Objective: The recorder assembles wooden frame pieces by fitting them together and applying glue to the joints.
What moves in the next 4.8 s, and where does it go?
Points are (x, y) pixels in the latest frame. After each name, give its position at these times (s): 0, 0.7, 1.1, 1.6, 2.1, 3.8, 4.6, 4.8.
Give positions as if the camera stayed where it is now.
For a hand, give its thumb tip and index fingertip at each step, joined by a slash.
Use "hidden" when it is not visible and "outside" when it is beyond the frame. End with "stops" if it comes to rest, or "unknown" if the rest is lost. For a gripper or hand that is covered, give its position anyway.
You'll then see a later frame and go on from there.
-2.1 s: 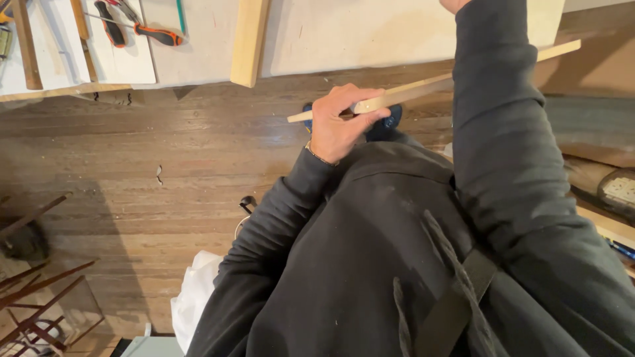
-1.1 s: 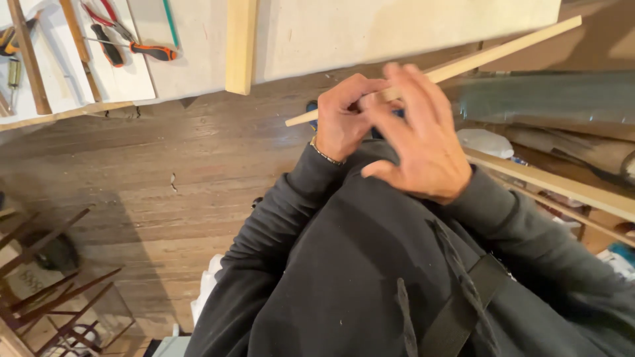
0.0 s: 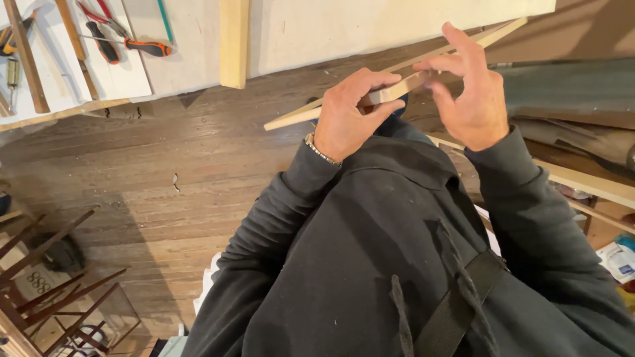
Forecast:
light wooden frame: (399, 86) (320, 113) (319, 111) (324, 116) (323, 113) (311, 141) stops
white glue bottle with brown nozzle: hidden hidden hidden hidden hidden (551, 41) (548, 41) (564, 32)
left hand: (399, 104)/(394, 80) (383, 109)/(383, 84) (388, 105)/(387, 77) (389, 103)/(390, 76) (386, 103)/(386, 75) (377, 123)/(378, 99) (380, 126)/(381, 101) (384, 125)/(385, 100)
right hand: (432, 84)/(453, 31) (439, 103)/(428, 70) (441, 97)/(431, 68) (459, 79)/(433, 63) (451, 62)/(443, 49) (561, 33)/outside (521, 51)/outside (516, 51)/outside

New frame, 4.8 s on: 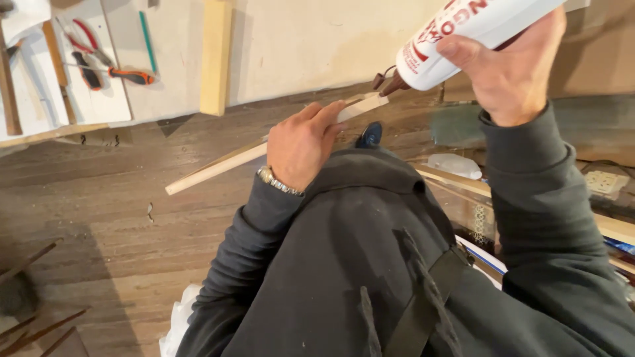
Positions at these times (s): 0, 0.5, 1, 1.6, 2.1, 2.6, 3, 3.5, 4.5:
white glue bottle with brown nozzle: (474, 28) (500, 13) (499, 12) (498, 13) outside outside outside stops
right hand: (445, 51)/(482, 2) (439, 51)/(463, 13) (436, 48)/(462, 12) (437, 54)/(462, 21) outside unknown

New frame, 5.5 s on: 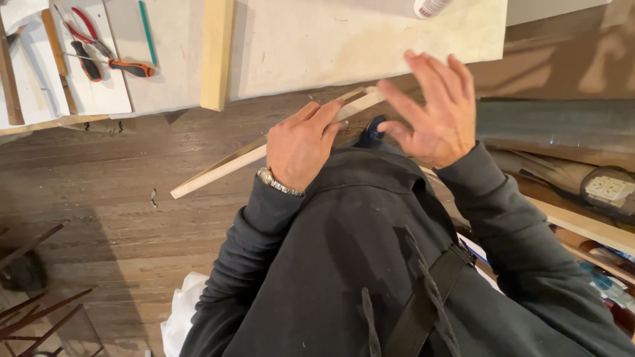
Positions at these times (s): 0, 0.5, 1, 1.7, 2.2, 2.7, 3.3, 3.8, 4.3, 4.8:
light wooden frame: (277, 141) (276, 142) (274, 143) (276, 142) (277, 141) (296, 128) (350, 115) (386, 114) (341, 124) (317, 129)
left hand: (340, 123)/(338, 101) (339, 122)/(338, 100) (341, 122)/(338, 99) (340, 121)/(337, 99) (337, 119)/(334, 95) (325, 127)/(321, 106) (289, 135)/(293, 116) (339, 140)/(339, 107) (325, 141)/(321, 130) (326, 132)/(332, 121)
right hand: (376, 128)/(380, 79) (385, 118)/(392, 68) (385, 120)/(400, 74) (400, 112)/(403, 47) (418, 111)/(417, 58) (390, 128)/(411, 47) (402, 117)/(391, 69) (375, 125)/(362, 78) (387, 119)/(376, 74) (489, 63)/(483, 77)

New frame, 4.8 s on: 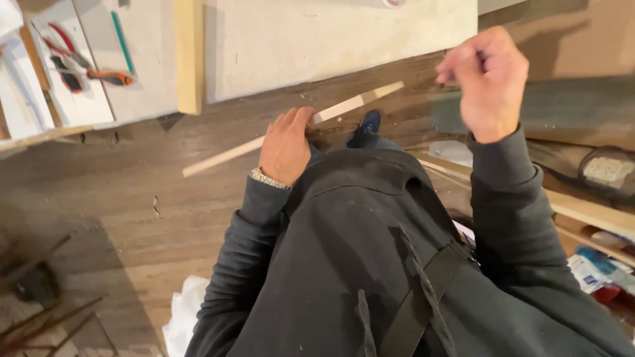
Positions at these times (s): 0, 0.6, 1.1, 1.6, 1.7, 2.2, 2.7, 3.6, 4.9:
light wooden frame: (298, 127) (339, 114) (363, 119) (476, 93) (481, 93) (474, 97) (468, 95) (467, 95) (451, 88)
white glue bottle with brown nozzle: (394, 3) (394, 3) (426, 13) (487, 34) (507, 40) (495, 39) (491, 39) (488, 40) hidden
left hand: (306, 130)/(311, 119) (305, 137)/(305, 132) (302, 141)/(309, 132) (351, 119)/(353, 108) (359, 117)/(362, 102) (356, 116)/(363, 100) (357, 116)/(363, 97) (357, 116)/(362, 96) (340, 121)/(346, 107)
right hand: (453, 51)/(450, 65) outside/(375, 14) unknown

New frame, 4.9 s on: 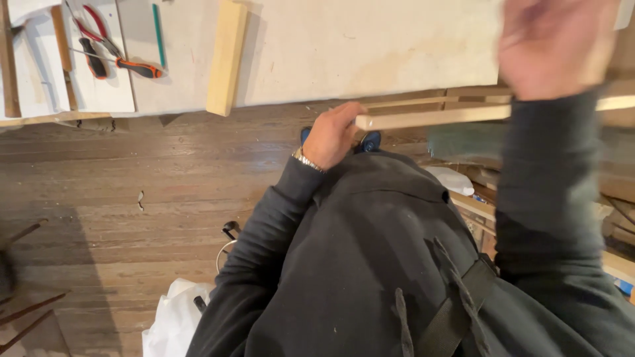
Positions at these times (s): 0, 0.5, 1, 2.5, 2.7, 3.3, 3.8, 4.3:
light wooden frame: (466, 108) (404, 133) (410, 133) (482, 106) (488, 105) (516, 108) (467, 101) (473, 108)
left hand: (355, 125)/(364, 112) (331, 147)/(342, 137) (335, 138)/(347, 129) (369, 120)/(375, 105) (370, 122)/(377, 106) (364, 124)/(374, 107) (353, 123)/(356, 108) (373, 123)/(380, 104)

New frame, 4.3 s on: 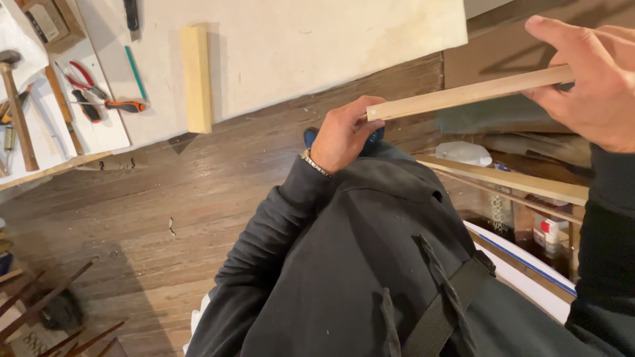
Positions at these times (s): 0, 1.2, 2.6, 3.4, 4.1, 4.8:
light wooden frame: (476, 91) (398, 109) (329, 134) (312, 134) stops
left hand: (381, 123)/(384, 104) (301, 132)/(299, 119) (330, 149)/(326, 136) (362, 136)/(362, 122) (364, 139)/(362, 120) (357, 139)/(358, 123)
right hand: (525, 75)/(536, 23) (335, 128)/(307, 82) (523, 76)/(439, 61) (504, 71)/(420, 107) (488, 92)/(421, 113) (420, 140)/(415, 108)

